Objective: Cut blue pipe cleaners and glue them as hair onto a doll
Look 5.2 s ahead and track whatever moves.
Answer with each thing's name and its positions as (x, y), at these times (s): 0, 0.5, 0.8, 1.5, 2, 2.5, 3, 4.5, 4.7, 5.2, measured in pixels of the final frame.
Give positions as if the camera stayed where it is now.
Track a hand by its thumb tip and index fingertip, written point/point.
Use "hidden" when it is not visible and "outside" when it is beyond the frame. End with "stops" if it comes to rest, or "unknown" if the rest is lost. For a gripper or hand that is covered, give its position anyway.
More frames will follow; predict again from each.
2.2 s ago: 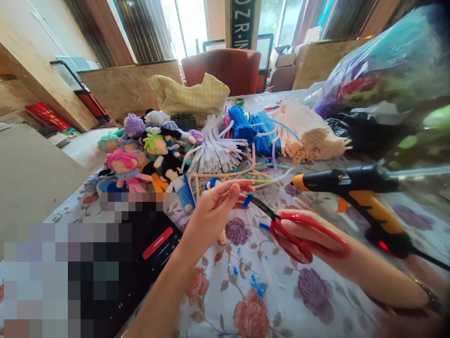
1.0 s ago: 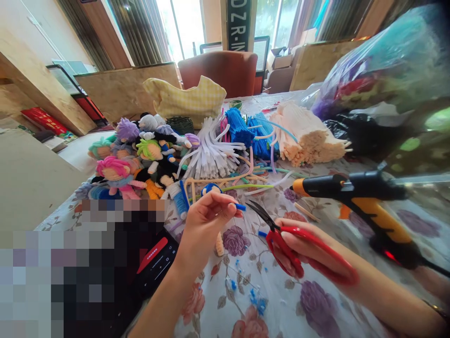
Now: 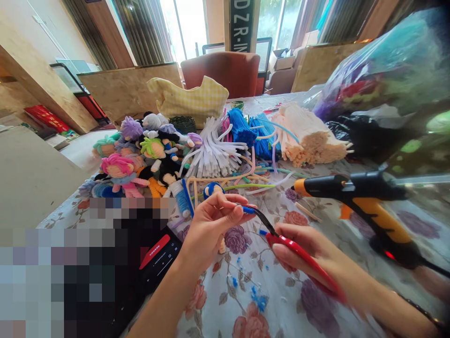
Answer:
red-handled scissors: (287, 245) (286, 245) (288, 240) (291, 236) (288, 240) (288, 241) (287, 243) stops
short blue pipe cleaner piece: (247, 209) (248, 211) (249, 202) (255, 197) (249, 203) (249, 206) (246, 205) (248, 209) stops
left hand: (249, 206)/(232, 214) (251, 208)/(234, 216) (246, 202)/(242, 199) (263, 221)/(258, 225) (250, 204)/(244, 198) (246, 199)/(249, 212) (242, 198)/(246, 208) (245, 201)/(247, 213) stops
right hand: (268, 248)/(283, 260) (263, 249)/(288, 261) (267, 239)/(288, 254) (270, 230)/(289, 252) (266, 237)/(287, 255) (264, 243)/(287, 256) (268, 234)/(288, 258) (268, 239)/(285, 259) (267, 239)/(284, 260) (270, 241)/(280, 262)

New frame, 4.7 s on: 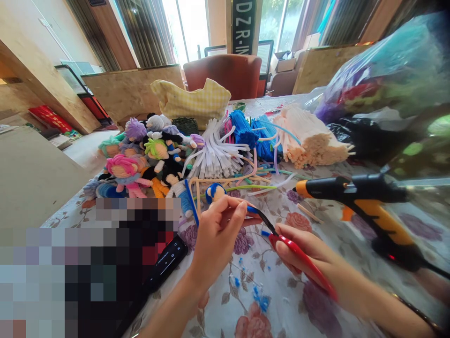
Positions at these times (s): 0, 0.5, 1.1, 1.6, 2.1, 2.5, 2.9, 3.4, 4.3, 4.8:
red-handled scissors: (288, 245) (286, 244) (287, 245) (287, 245) (287, 245) (286, 246) (287, 245) (286, 245) (298, 221) (299, 223)
short blue pipe cleaner piece: (251, 209) (250, 209) (251, 209) (251, 209) (250, 209) (249, 209) (250, 210) (250, 210) (276, 232) (273, 231)
left hand: (249, 202)/(250, 214) (248, 202)/(250, 215) (248, 201)/(251, 214) (247, 203)/(250, 214) (246, 203)/(250, 214) (246, 202)/(249, 214) (246, 202)/(248, 214) (247, 201)/(249, 213) (272, 225)/(274, 236) (270, 225)/(273, 233)
right hand: (270, 240)/(286, 260) (272, 241)/(283, 262) (270, 242)/(282, 261) (266, 238)/(281, 257) (272, 241)/(274, 256) (265, 242)/(278, 260) (268, 239)/(282, 260) (263, 244)/(284, 259) (273, 225)/(278, 232) (271, 232)/(284, 234)

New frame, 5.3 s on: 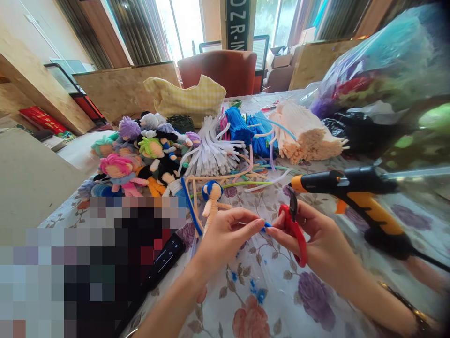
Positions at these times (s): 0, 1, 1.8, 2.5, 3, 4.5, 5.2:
red-handled scissors: (292, 224) (286, 240) (285, 240) (285, 241) (284, 241) (291, 222) (292, 225)
short blue pipe cleaner piece: (267, 225) (250, 206) (250, 205) (250, 206) (251, 206) (264, 220) (265, 227)
left hand: (269, 221)/(267, 229) (245, 200)/(243, 209) (246, 200)/(239, 209) (247, 200)/(241, 210) (247, 201)/(242, 212) (264, 215)/(259, 218) (270, 222)/(266, 226)
right hand: (266, 228)/(281, 227) (260, 238)/(269, 247) (260, 236)/(277, 250) (262, 236)/(275, 252) (261, 238)/(278, 252) (269, 218)/(272, 229) (265, 226)/(273, 225)

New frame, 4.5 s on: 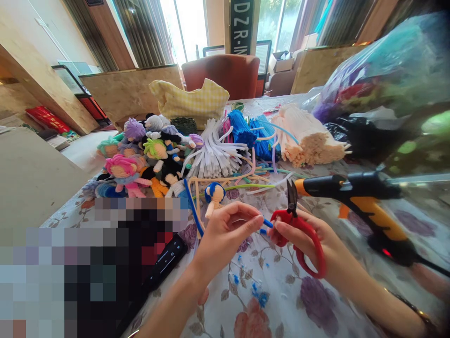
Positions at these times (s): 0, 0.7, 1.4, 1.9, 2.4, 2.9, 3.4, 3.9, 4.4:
red-handled scissors: (294, 225) (295, 228) (290, 237) (285, 242) (282, 243) stops
short blue pipe cleaner piece: (267, 223) (268, 229) (249, 205) (251, 206) (252, 207) stops
left hand: (267, 217)/(262, 221) (273, 225)/(269, 229) (245, 200)/(245, 204) (247, 201)/(243, 208) (248, 203)/(240, 211) (250, 203)/(239, 213) (249, 203)/(241, 213) stops
right hand: (272, 221)/(275, 232) (268, 229)/(276, 228) (266, 235)/(281, 251) (263, 237)/(269, 253) (264, 237)/(271, 256) (265, 239)/(274, 256) (265, 238)/(273, 256) (268, 239)/(275, 253) (267, 238)/(277, 254)

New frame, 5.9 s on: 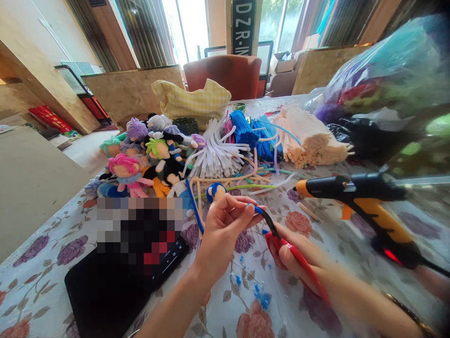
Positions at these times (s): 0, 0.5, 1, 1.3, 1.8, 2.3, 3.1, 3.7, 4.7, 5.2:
red-handled scissors: (283, 246) (283, 246) (283, 246) (283, 246) (294, 230) (298, 227) (301, 226) (298, 229) (286, 247) (286, 248)
short blue pipe cleaner piece: (257, 210) (258, 210) (258, 210) (258, 211) (261, 214) (273, 228) (276, 229) (270, 226) (255, 209) (255, 210)
left hand: (256, 206)/(246, 215) (258, 207)/(246, 216) (257, 206)/(247, 216) (256, 207)/(246, 215) (259, 208)/(253, 214) (281, 227)/(274, 231) (281, 225)/(274, 228) (276, 219)/(269, 223) (252, 205)/(249, 206) (253, 208)/(250, 209)
right hand: (268, 244)/(269, 256) (269, 246)/(262, 245) (271, 247)/(258, 236) (271, 248)/(262, 246) (277, 222)/(280, 241) (271, 228)/(273, 233) (271, 234)/(282, 230) (267, 233)/(280, 235) (265, 243)/(281, 262) (264, 246)/(274, 258)

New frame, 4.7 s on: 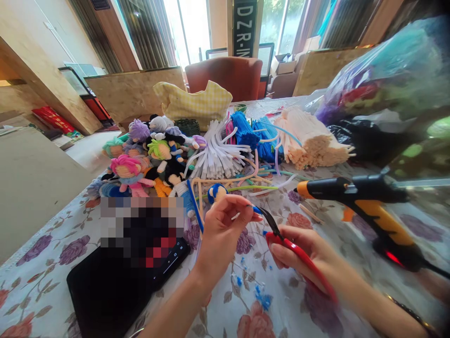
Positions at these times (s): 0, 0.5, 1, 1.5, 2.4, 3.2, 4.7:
short blue pipe cleaner piece: (257, 210) (256, 211) (256, 212) (258, 216) stops
left hand: (254, 206)/(250, 207) (254, 209)/(251, 210) (255, 211)/(251, 213) (259, 217)/(253, 218) stops
right hand: (266, 244)/(282, 263) (265, 247)/(276, 259) (266, 245)/(275, 257) (265, 248)/(278, 260) (273, 249)/(286, 265) (278, 253)/(281, 267) (279, 255)/(281, 268)

